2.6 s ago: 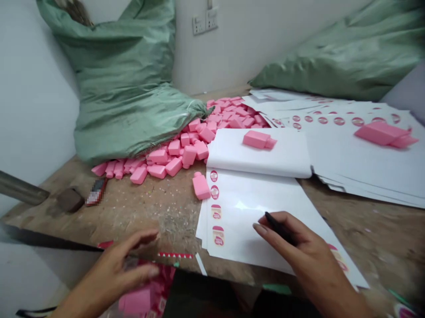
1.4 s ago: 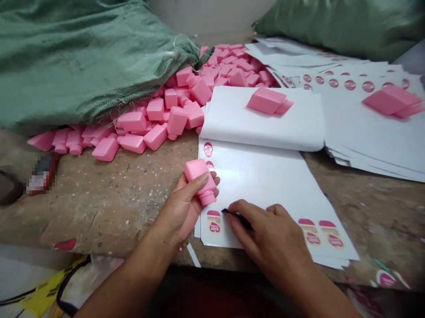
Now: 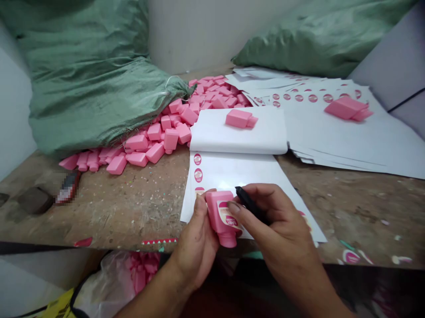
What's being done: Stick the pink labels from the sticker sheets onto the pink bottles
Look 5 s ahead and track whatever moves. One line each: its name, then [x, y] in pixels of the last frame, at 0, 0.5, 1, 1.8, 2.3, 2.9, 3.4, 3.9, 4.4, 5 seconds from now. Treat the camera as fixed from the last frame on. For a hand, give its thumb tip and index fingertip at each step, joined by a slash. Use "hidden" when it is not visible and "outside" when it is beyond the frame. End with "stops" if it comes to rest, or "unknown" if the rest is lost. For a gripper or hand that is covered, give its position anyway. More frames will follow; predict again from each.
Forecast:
black pen-like tool: [251, 205] [249, 204] [249, 205] [247, 210] [254, 206] [242, 200] [222, 193] [218, 191] [218, 190] [244, 192]
pink plastic bottle: [222, 216] [223, 216] [223, 216] [223, 227] [122, 294] hidden hidden hidden hidden hidden
pink plastic bottle: [137, 159] [137, 159] [137, 159] [137, 159] [137, 159] [137, 158] [185, 174] [186, 175] [185, 175] [191, 185]
pink and cream label: [228, 214] [228, 213] [228, 214] [224, 224] hidden hidden hidden hidden hidden hidden
pink and cream label: [199, 191] [199, 191] [199, 191] [199, 191] [199, 191] [199, 191] [199, 191] [199, 191] [199, 191] [218, 197]
left hand: [198, 192]/[225, 188] [212, 195]/[220, 191] [211, 195]/[219, 191] [248, 245]/[225, 205] [137, 246]/[146, 236] [144, 165]/[141, 156] [189, 167]/[190, 163] [191, 168]/[191, 164] [190, 168]/[190, 164] [198, 174]/[197, 170]
right hand: [231, 202]/[239, 196] [230, 200]/[236, 196] [232, 201]/[234, 196] [228, 209]/[243, 212] [231, 204]/[239, 204] [233, 199]/[233, 201] [216, 189]/[214, 191] [213, 187]/[213, 190] [211, 185]/[210, 190] [221, 196]/[225, 198]

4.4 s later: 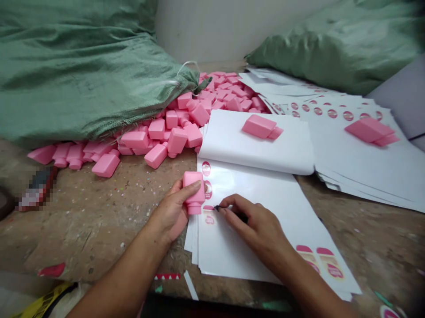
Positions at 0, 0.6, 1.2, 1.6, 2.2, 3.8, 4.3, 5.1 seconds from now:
black pen-like tool: [232, 213] [294, 244] [312, 265] [304, 262] [300, 256] [359, 284] [326, 269] [322, 266]
pink plastic bottle: [194, 191] [205, 210] [256, 266] [259, 269] [259, 276] hidden hidden hidden
pink plastic bottle: [106, 165] [106, 165] [106, 165] [106, 165] [106, 165] [129, 170] [255, 232] [252, 229]
pink and cream label: [209, 215] [263, 255] [290, 287] [283, 278] [268, 275] hidden hidden hidden
left hand: [200, 182]/[199, 175] [217, 198]/[211, 187] [219, 222]/[240, 217] [226, 223]/[245, 222] [269, 261]/[244, 228] [121, 171]/[125, 165] [271, 217]/[267, 213] [274, 225]/[264, 211]
right hand: [225, 207]/[221, 210] [259, 245]/[259, 243] [280, 254]/[283, 241] [272, 249]/[277, 239] [287, 245]/[280, 234] [342, 274]/[323, 253] [313, 260]/[292, 248] [309, 252]/[296, 253]

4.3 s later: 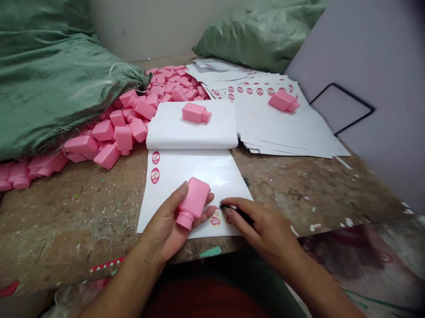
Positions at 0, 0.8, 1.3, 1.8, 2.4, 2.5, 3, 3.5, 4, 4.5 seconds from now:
black pen-like tool: [239, 213] [236, 211] [240, 276] [239, 219] [227, 214] [226, 214] [221, 215] [240, 215] [227, 203] [196, 237]
pink plastic bottle: [193, 201] [192, 198] [187, 197] [203, 228] [199, 226] [198, 226] [195, 227] [198, 239] [181, 253] [155, 266]
pink and cream label: [214, 217] [214, 217] [210, 241] [213, 236] [204, 227] [203, 227] [202, 226] [199, 233] [181, 247] [159, 257]
left hand: [191, 185]/[196, 183] [197, 190]/[197, 183] [187, 185]/[191, 181] [184, 197]/[194, 190] [178, 197]/[191, 192] [179, 197]/[191, 192] [201, 214]/[190, 194] [217, 249]/[194, 204] [188, 233]/[185, 214] [178, 254]/[166, 221]
right hand: [229, 209]/[221, 206] [227, 204]/[223, 208] [225, 273]/[211, 240] [216, 217]/[222, 204] [207, 212]/[213, 202] [207, 212]/[212, 202] [206, 212]/[207, 201] [214, 217]/[221, 201] [205, 204]/[210, 204] [172, 248]/[180, 236]

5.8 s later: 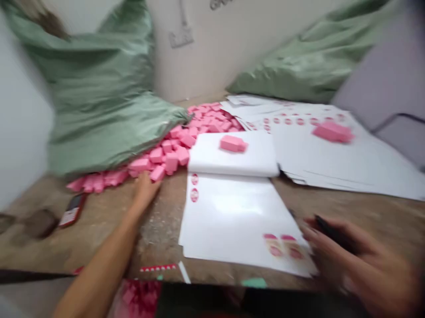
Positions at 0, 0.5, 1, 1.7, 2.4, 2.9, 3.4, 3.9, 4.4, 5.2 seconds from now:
black pen-like tool: hidden [313, 245] [309, 251] [311, 253] [342, 261] [292, 253] [288, 250] [301, 241] [279, 254] [267, 252]
pink plastic bottle: [157, 173] [231, 222] [276, 280] [268, 259] [246, 235] [253, 255] [253, 254] [256, 265] [243, 268] [219, 275]
pink and cream label: [273, 246] [273, 246] [273, 246] [273, 246] [293, 258] [260, 254] [260, 256] [254, 256] [241, 259] [219, 262]

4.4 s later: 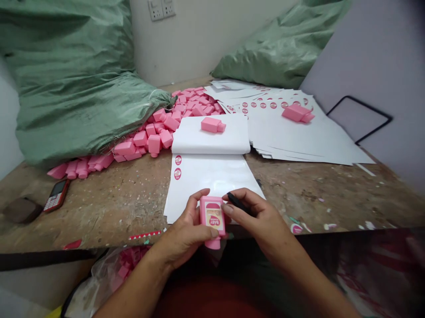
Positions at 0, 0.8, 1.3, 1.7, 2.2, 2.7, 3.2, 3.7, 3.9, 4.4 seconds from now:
black pen-like tool: [240, 204] [231, 205] [251, 206] [266, 206] [282, 206] [281, 207] [280, 205] [287, 204] [285, 207] [281, 205]
pink plastic bottle: [212, 220] [193, 227] [86, 298] hidden hidden hidden hidden hidden hidden hidden
pink plastic bottle: [125, 148] [125, 148] [125, 148] [120, 148] [229, 209] [256, 221] [256, 221] [255, 218] [250, 215] [255, 218]
pink and cream label: [213, 216] [195, 221] hidden hidden hidden hidden hidden hidden hidden hidden
left hand: [222, 234]/[210, 192] [198, 226]/[197, 198] [107, 226]/[115, 215] [132, 150]/[132, 144] [222, 211]/[232, 197] [250, 228]/[264, 207] [247, 227]/[260, 207] [252, 226]/[262, 211] stops
right hand: [221, 204]/[224, 204] [214, 206]/[213, 204] unknown

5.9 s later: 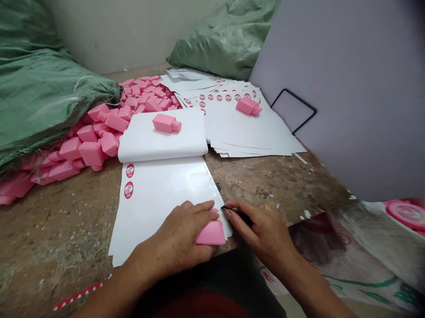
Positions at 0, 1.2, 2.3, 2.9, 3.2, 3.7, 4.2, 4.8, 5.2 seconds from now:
black pen-like tool: [239, 215] [233, 214] [237, 272] [243, 234] [239, 212] [239, 213] [239, 214] stops
pink plastic bottle: [211, 232] [213, 232] [189, 205] [189, 206] [190, 208] [191, 208] [192, 209] [219, 255] [219, 251]
left hand: [211, 246]/[221, 221] [210, 245]/[220, 219] [201, 200]/[195, 197] [201, 204]/[194, 200] [204, 207]/[193, 204] [204, 207]/[193, 204] [205, 212]/[193, 208] [217, 269]/[222, 244] [216, 265]/[218, 244]
right hand: [231, 209]/[224, 209] [228, 206]/[222, 209] [222, 274]/[209, 236] [227, 233]/[220, 213] [228, 208]/[225, 206] [226, 210]/[225, 211] stops

